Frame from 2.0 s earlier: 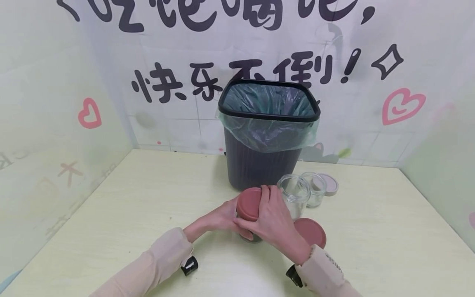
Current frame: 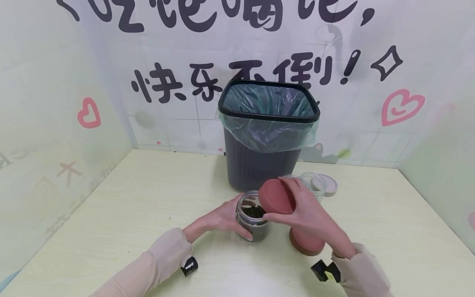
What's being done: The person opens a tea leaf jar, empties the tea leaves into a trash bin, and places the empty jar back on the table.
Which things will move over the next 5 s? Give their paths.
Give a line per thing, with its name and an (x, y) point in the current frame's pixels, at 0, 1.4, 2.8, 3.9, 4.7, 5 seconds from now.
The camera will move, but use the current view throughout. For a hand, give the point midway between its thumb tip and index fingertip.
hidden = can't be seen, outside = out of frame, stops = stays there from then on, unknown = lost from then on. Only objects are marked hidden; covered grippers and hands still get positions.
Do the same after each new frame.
clear glass tea jar: (253, 218) (254, 218) (252, 217) (198, 167) (194, 97) (202, 79)
red round jar lid: (276, 198) (332, 222) (326, 219) stops
left hand: (248, 215) (247, 215) (245, 216) (193, 165) (187, 99) (195, 84)
right hand: (265, 196) (324, 221) (324, 214) (317, 144) (298, 109) (294, 111)

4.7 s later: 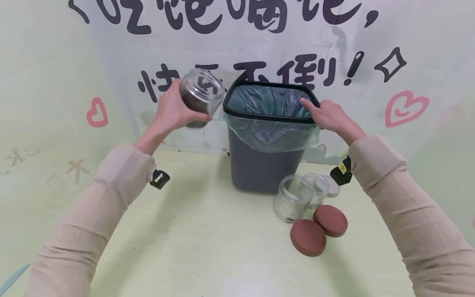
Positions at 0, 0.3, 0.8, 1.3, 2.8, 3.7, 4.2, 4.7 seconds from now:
clear glass tea jar: (200, 97) (208, 80) (229, 71) (239, 73) (246, 73) (249, 71) (249, 71) (253, 72)
left hand: (192, 100) (200, 84) (221, 73) (230, 72) (239, 72) (245, 68) (248, 66) (252, 71)

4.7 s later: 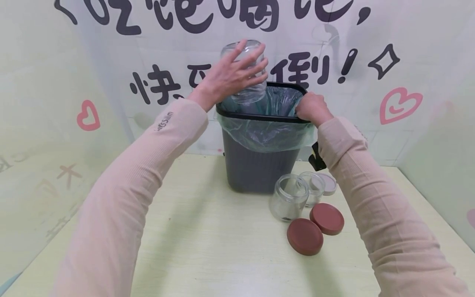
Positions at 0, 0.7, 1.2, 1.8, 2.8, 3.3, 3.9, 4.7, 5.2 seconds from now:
clear glass tea jar: (245, 72) (251, 78) (249, 82) (249, 81) (253, 86) (251, 76) (241, 67) (191, 76) (184, 126)
left hand: (244, 70) (247, 80) (248, 80) (242, 77) (247, 95) (247, 82) (232, 62) (190, 77) (181, 127)

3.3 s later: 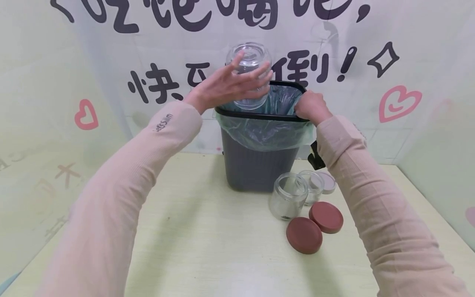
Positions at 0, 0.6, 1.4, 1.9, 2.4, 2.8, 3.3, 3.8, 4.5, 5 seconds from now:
clear glass tea jar: (249, 75) (240, 66) (189, 74) (183, 126) (209, 174) (229, 192) (241, 198) (246, 201) (254, 198) (256, 196)
left hand: (246, 81) (230, 60) (188, 76) (180, 127) (205, 174) (223, 192) (235, 198) (240, 201) (245, 200) (247, 198)

